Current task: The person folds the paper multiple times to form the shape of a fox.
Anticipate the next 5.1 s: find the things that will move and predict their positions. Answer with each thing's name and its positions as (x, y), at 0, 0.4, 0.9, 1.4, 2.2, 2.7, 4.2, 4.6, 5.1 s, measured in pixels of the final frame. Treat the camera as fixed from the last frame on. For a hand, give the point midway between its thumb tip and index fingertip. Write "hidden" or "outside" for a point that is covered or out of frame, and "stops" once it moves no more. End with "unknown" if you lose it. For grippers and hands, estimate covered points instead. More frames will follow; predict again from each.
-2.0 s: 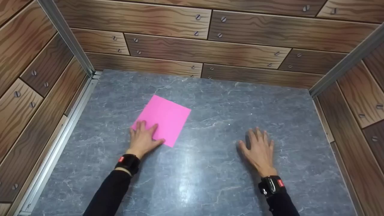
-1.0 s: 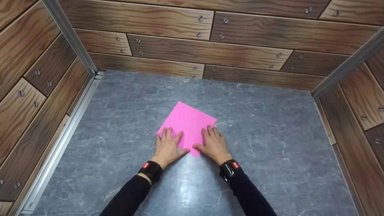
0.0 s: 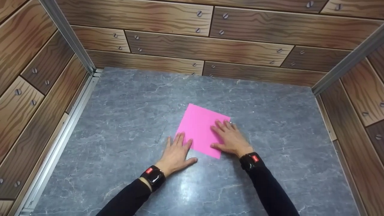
pink origami paper: (203, 130) (203, 130) (205, 132) (205, 134) (210, 134) (209, 134) (210, 133) (209, 134) (209, 136)

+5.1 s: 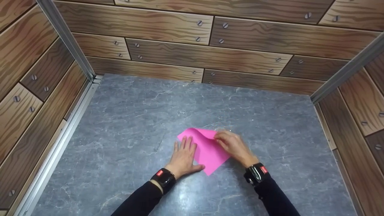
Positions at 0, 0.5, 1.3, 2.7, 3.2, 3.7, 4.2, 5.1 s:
right hand: (220, 142) (220, 149) (220, 156) (218, 165) (216, 161) (217, 161) (216, 162) (214, 164)

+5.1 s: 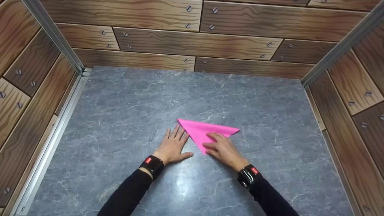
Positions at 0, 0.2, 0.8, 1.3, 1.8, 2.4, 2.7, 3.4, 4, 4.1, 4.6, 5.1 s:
left hand: (197, 144) (197, 143) (197, 144) (197, 145) (199, 145) (200, 147) (201, 144) (193, 134) (192, 134) (194, 137) (199, 140) (197, 137)

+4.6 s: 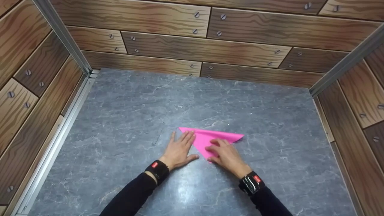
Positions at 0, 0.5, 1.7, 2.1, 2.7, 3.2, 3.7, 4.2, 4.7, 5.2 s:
right hand: (212, 155) (212, 155) (208, 137) (203, 132) (205, 133) (215, 133) (228, 134) (243, 136) (251, 135) (221, 136)

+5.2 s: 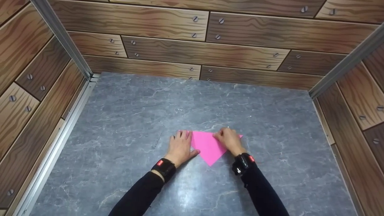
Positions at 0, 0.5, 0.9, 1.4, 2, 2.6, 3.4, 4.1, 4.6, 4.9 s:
left hand: (201, 143) (214, 144) (214, 144) (208, 143) (197, 142) stops
right hand: (221, 138) (222, 138) (221, 138) (221, 138) (221, 138) (203, 136) (232, 138) (249, 140) (240, 133) (225, 137)

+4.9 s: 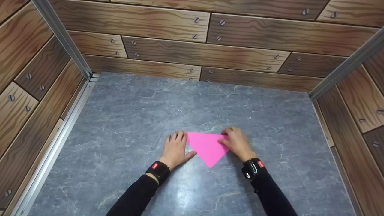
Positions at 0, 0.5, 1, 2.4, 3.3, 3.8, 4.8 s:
left hand: (197, 144) (197, 144) (199, 142) (211, 140) (211, 142) (211, 143) (204, 139)
right hand: (225, 139) (225, 140) (226, 139) (217, 141) (224, 143) (227, 145) (242, 143)

